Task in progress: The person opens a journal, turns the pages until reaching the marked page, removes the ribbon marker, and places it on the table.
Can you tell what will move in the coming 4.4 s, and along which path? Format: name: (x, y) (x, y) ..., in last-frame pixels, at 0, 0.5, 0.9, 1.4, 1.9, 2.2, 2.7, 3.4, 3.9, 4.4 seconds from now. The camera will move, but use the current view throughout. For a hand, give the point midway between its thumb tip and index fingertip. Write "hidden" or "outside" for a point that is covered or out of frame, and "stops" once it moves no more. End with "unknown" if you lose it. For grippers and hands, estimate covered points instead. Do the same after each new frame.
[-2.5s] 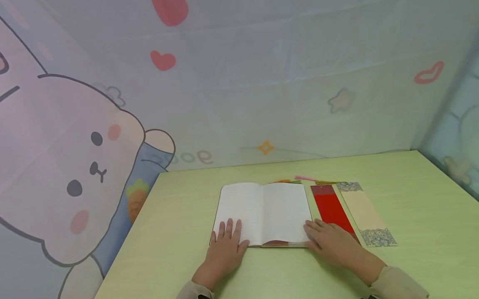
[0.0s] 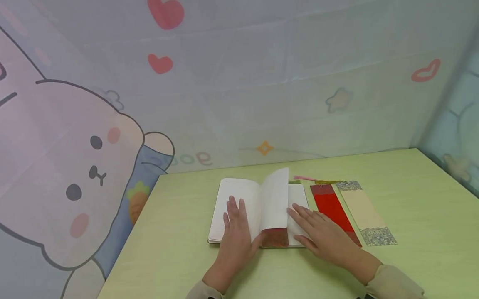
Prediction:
red bookmark with orange tassel: (275, 238) (275, 238) (275, 238) (275, 238) (275, 238) (275, 238) (275, 238) (273, 214) (277, 211) hidden
left hand: (250, 213) (241, 213) (238, 215) (242, 222) unknown
right hand: (287, 221) (288, 222) (289, 223) (289, 220) (287, 217) (285, 215) (283, 211) (281, 213) (282, 209) unknown

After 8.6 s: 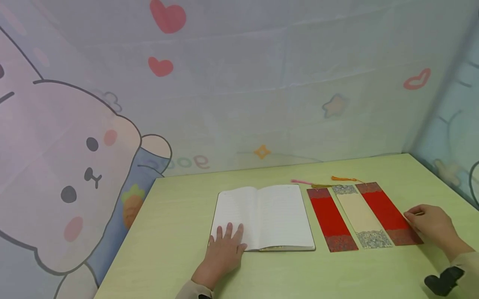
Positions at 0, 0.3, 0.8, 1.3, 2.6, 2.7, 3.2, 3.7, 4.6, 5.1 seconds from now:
right hand: (396, 211) (393, 208) (365, 203) (333, 211) (298, 235) (298, 235) (299, 236) (297, 234) (287, 227) (284, 223)

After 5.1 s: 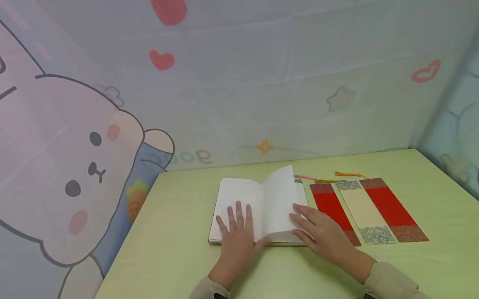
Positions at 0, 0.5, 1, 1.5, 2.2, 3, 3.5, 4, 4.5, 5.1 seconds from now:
left hand: (257, 216) (251, 209) (245, 210) (244, 217) (243, 223) unknown
right hand: (286, 219) (292, 214) (297, 223) (299, 228) (299, 231) (297, 231) (297, 230) (295, 229) (291, 227) (287, 221)

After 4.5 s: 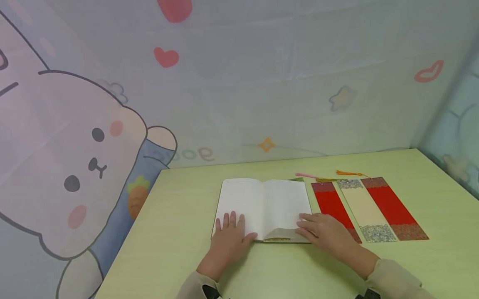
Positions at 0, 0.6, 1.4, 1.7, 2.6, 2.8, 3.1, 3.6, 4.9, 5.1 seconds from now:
left hand: (246, 219) (256, 215) (260, 209) (256, 207) (248, 212) (247, 214) (248, 217) (246, 220) unknown
right hand: (292, 224) (289, 219) (288, 212) (290, 211) (294, 221) (296, 222) (297, 224) (299, 228) stops

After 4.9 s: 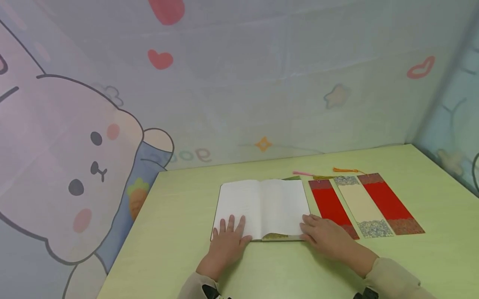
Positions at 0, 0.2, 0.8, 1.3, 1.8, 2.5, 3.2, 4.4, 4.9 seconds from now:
right hand: (296, 228) (295, 228) (286, 224) (284, 220) (282, 214) (279, 209) stops

